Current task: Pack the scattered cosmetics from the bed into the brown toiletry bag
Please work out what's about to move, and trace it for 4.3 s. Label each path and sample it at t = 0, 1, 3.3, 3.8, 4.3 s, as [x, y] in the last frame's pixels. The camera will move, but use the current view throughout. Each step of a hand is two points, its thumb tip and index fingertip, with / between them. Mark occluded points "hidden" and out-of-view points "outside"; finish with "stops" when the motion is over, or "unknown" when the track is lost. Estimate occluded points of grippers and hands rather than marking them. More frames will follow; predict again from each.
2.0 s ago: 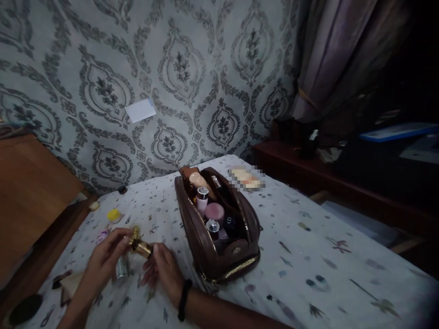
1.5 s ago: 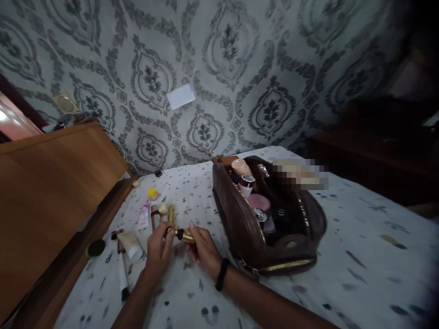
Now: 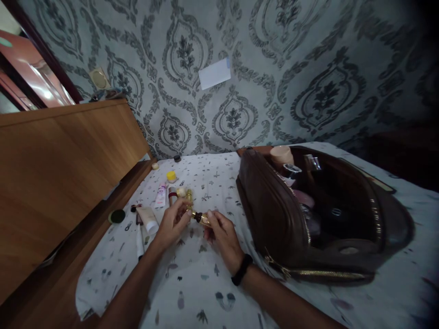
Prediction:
small amber bottle with gold cap and dark collar: [200, 218] [200, 218] [299, 178] [321, 192] [323, 202]
left hand: [193, 209]/[193, 208] [194, 213]/[196, 202] [313, 160]/[328, 149] [338, 177]/[358, 172] [351, 185]/[345, 193]

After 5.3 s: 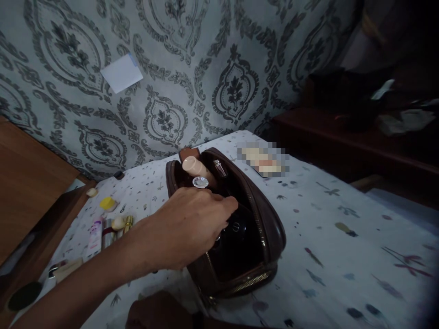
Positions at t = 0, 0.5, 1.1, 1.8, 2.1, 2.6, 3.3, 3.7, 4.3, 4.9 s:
slim shiny gold bottle: [128, 225] [128, 225] [128, 225] [128, 225] [128, 225] [128, 225] [106, 243] [112, 251] [125, 294] [77, 318]
left hand: [222, 218]/[222, 223] [220, 216]/[221, 227] [220, 212]/[227, 221] [133, 230]/[139, 221] [113, 233]/[117, 227] [92, 241]/[99, 236] [127, 244]/[131, 237] [131, 248]/[131, 240] [131, 262]/[134, 245] [116, 262]/[130, 263]
right hand: outside outside/[118, 323] outside/[118, 321] outside [137, 325]/outside [127, 323]/outside [130, 280]/[135, 285] [137, 276]/[141, 267] [141, 272]/[143, 266] [115, 297]/[132, 297]

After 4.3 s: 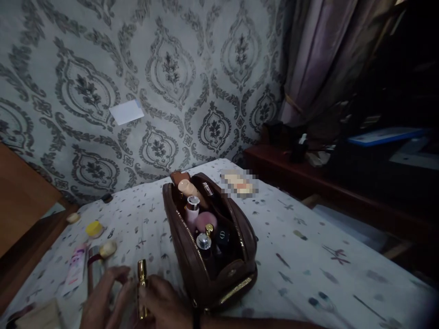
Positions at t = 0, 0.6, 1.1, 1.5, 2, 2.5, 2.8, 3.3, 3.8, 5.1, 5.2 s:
slim shiny gold bottle: [143, 289] [123, 310] [116, 316] [112, 324] [114, 326] [115, 325] [114, 326] [117, 326] [111, 307] [208, 212] [212, 215]
left hand: [126, 285]/[128, 267] [115, 282]/[125, 286] [104, 290]/[120, 286] [99, 291]/[111, 299] [111, 290]/[110, 301] [107, 299]/[116, 293] [105, 301]/[122, 284] [108, 297]/[117, 293] [90, 290]/[98, 288] [207, 201]/[209, 204] [211, 203]/[211, 208]
right hand: [142, 288]/[135, 292] [115, 317]/[126, 326] outside outside outside outside outside [109, 324]/outside [134, 288]/outside [133, 295]/outside [133, 297]/outside

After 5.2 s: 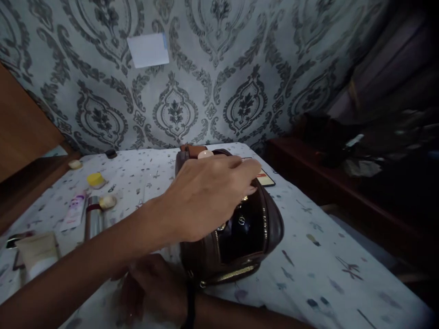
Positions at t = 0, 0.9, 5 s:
slim shiny gold bottle: [245, 196] hidden [235, 203]
left hand: [252, 181]/[247, 187] [239, 200]/[237, 207] [92, 224]/[105, 217]
right hand: [134, 256]/[113, 282] [127, 252]/[108, 284] [115, 265]/[109, 281]

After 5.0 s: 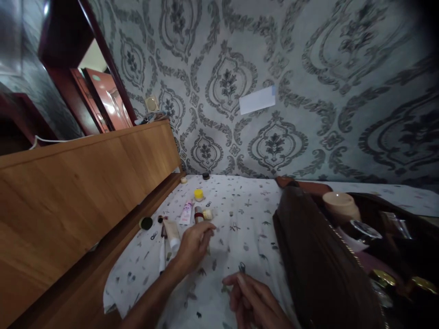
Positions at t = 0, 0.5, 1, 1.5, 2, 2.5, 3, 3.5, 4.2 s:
small jar with yellow lid: [199, 195] [199, 195] [199, 192] [246, 268] [249, 270] [246, 272] [239, 272] [245, 278] [239, 273]
left hand: [210, 230]/[217, 228] [199, 196]/[196, 187] [203, 195]/[202, 188] [237, 274]/[241, 253] [239, 270]/[238, 248] [238, 276]/[240, 250] [233, 265]/[237, 252] [233, 266]/[236, 251] [233, 274]/[241, 254]

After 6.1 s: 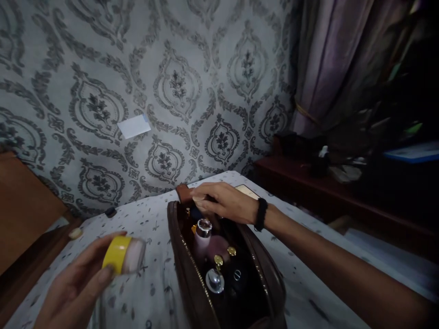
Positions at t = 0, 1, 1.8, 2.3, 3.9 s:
small jar with yellow lid: [124, 255] [202, 214] [199, 208] hidden [193, 208]
left hand: [114, 246]/[117, 225] [206, 221]/[202, 216] [201, 212]/[202, 204] [203, 212]/[205, 201] [130, 308]/outside
right hand: [199, 202]/[195, 206] [204, 198]/[200, 202] [208, 198]/[205, 200] [209, 199]/[206, 202] unknown

